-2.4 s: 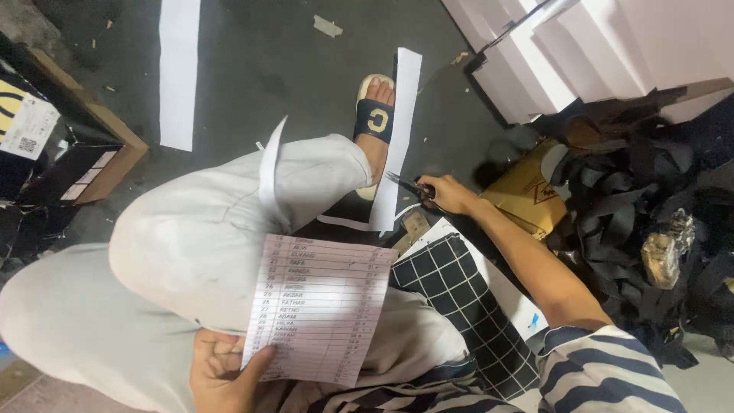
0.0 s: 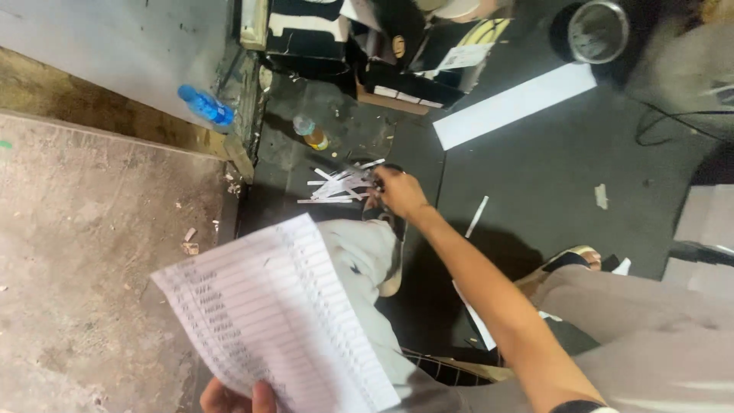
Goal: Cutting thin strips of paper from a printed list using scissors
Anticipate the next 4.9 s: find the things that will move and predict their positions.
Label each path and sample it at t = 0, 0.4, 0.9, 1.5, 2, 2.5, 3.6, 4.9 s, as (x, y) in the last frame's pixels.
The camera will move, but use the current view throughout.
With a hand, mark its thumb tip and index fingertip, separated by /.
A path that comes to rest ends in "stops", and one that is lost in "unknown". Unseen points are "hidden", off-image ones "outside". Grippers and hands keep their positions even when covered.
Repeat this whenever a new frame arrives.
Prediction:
printed paper name list: (281, 321) (496, 367) (666, 399) (606, 376) (637, 367) (639, 376) (638, 374) (632, 374)
black-handled scissors: (369, 184) outside outside outside outside outside outside outside
left hand: (264, 381)/(236, 374) (430, 382)/(430, 350) outside outside outside outside outside outside
right hand: (375, 190)/(375, 179) (702, 224)/(675, 241) outside outside outside outside outside outside

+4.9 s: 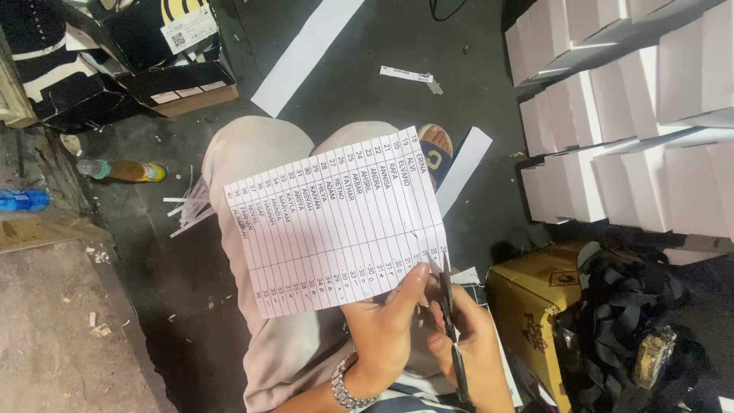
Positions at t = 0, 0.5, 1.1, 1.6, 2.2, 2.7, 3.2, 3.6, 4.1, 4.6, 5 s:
black-handled scissors: (451, 321) (450, 321) (448, 319) (447, 314) (444, 315) (444, 313) (443, 311) (445, 311) (443, 305) (445, 302) (444, 298)
left hand: (423, 268)/(409, 263) (423, 268)/(410, 265) (422, 267)/(414, 270) (422, 268)/(414, 266) (418, 268)/(409, 291) (417, 270)/(408, 297) (415, 271)/(405, 291) (419, 274)/(408, 289) (416, 273)/(405, 283) (422, 277)/(414, 269) (421, 278)/(416, 279)
right hand: (435, 336)/(435, 324) (434, 334)/(431, 320) (429, 331)/(437, 327) (426, 330)/(430, 318) (427, 338)/(428, 315) (429, 337)/(423, 310) (428, 337)/(424, 315) (426, 334)/(435, 322) (422, 326)/(436, 319) (426, 324)/(435, 314) (420, 318)/(425, 300)

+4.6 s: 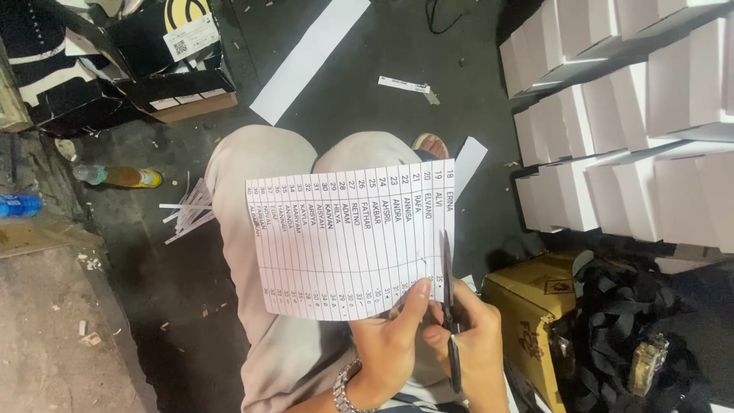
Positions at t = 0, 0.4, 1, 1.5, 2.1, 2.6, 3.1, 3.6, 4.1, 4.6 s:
black-handled scissors: (448, 310) (447, 306) (448, 302) (447, 301) (447, 299) (446, 297) (448, 293) (449, 290) stops
left hand: (426, 286)/(417, 277) (425, 286)/(420, 288) (425, 288)/(415, 272) (424, 286)/(409, 268) (423, 287)/(395, 244) (422, 286)/(395, 245) (426, 289)/(393, 245) (425, 289)/(398, 248) (426, 291)/(409, 260) (426, 291)/(410, 261)
right hand: (430, 332)/(438, 322) (424, 326)/(427, 308) (427, 321)/(434, 309) (422, 317)/(437, 315) (424, 314)/(427, 294) (416, 308)/(440, 312) (422, 308)/(429, 290) (424, 305)/(429, 289) (416, 295)/(429, 280) (414, 290)/(429, 281)

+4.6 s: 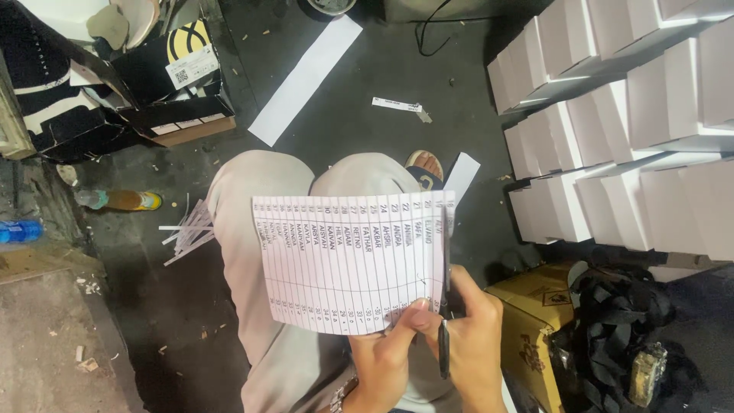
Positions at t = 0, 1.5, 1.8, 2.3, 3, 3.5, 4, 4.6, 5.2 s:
printed paper name list: (353, 263) (341, 264) (331, 293) (337, 312) (335, 308) (353, 309) (364, 301) (316, 298) (251, 295)
black-handled scissors: (444, 298) (434, 288) (423, 301) (423, 301) (425, 298) (439, 289) (460, 304) (448, 304) (452, 351)
thin paper strip: hidden hidden (414, 252) (395, 236) (395, 222) (159, 203) hidden hidden hidden
left hand: (422, 305)/(406, 277) (411, 310)/(376, 266) (357, 368)/(358, 369) (406, 224)/(376, 235) (385, 201)/(352, 219) (147, 231)/(158, 236) (159, 284)/(176, 292) (379, 378)/(368, 337) (366, 327)/(385, 335)
right hand: (410, 305)/(425, 295) (404, 301)/(417, 282) (393, 321)/(413, 302) (394, 316)/(417, 301) (394, 312)/(418, 301) (404, 303)/(416, 298) (429, 306)/(437, 293) (404, 315)/(407, 296) (433, 388)/(413, 320)

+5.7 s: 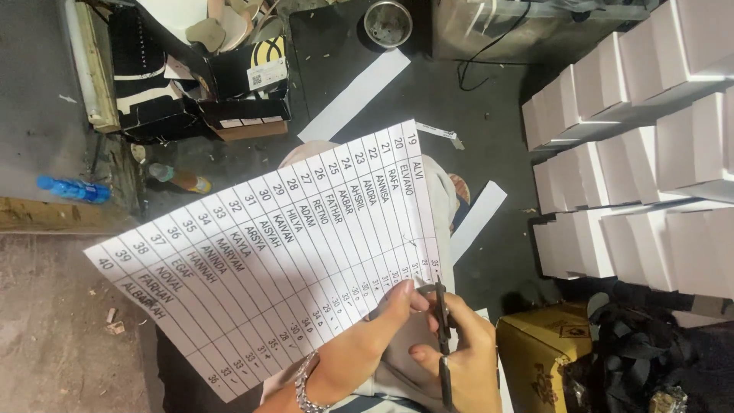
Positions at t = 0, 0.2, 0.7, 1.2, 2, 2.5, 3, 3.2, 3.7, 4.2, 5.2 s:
printed paper name list: (292, 255) (289, 257) (290, 259) (291, 257) (297, 255) (308, 250) (312, 251) (314, 254) (315, 249) (316, 252) (339, 263)
black-handled scissors: (443, 327) (439, 326) (438, 326) (438, 324) (438, 325) (441, 320) (441, 320) (442, 321) (441, 320) (443, 319) (453, 317)
left hand: (410, 283)/(428, 320) (411, 285)/(429, 320) (410, 288)/(430, 326) (410, 285)/(427, 320) (413, 279)/(425, 317) (419, 285)/(433, 321) (424, 287)/(431, 329) (425, 292)/(432, 336) (424, 290)/(431, 329) (421, 280)/(424, 297) (429, 292)/(433, 294)
right hand: (411, 350)/(421, 298) (409, 347)/(419, 301) (402, 342)/(417, 302) (406, 343)/(416, 309) (402, 346)/(415, 303) (410, 347)/(426, 331) (402, 348)/(426, 329) (407, 344)/(423, 321) (407, 337)/(427, 325) (412, 341)/(427, 318) (419, 323)/(438, 314)

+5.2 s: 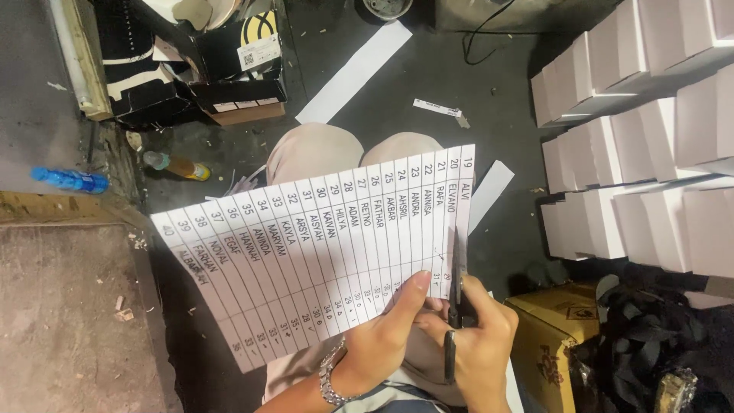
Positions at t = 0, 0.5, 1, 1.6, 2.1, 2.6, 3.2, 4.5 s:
printed paper name list: (333, 252) (340, 260) (344, 256) (349, 259) (348, 257) (352, 260) stops
black-handled scissors: (454, 304) (459, 302) (461, 302) (469, 299) (464, 296) (468, 293) (470, 289) (473, 283)
left hand: (428, 280)/(432, 282) (434, 287)/(442, 297) (435, 286)/(438, 284) (439, 290)/(435, 271) (436, 286)/(424, 256) (436, 292)/(423, 259) (437, 289)/(418, 292) (440, 294)/(442, 297)
right hand: (419, 311)/(438, 302) (419, 318)/(439, 289) (427, 320)/(440, 296) (434, 317)/(446, 284) (428, 317)/(446, 283) (434, 314)/(447, 277) (436, 313)/(446, 274) (433, 296)/(517, 209)

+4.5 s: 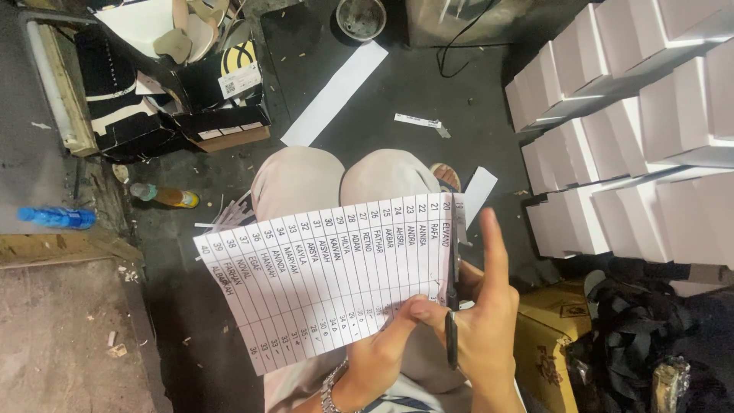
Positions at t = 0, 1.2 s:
printed paper name list: (338, 279) (290, 245)
black-handled scissors: (452, 289) (393, 292)
left hand: (423, 302)/(425, 305) (357, 280)/(347, 240)
right hand: (413, 304)/(489, 214) (385, 319)/(361, 281)

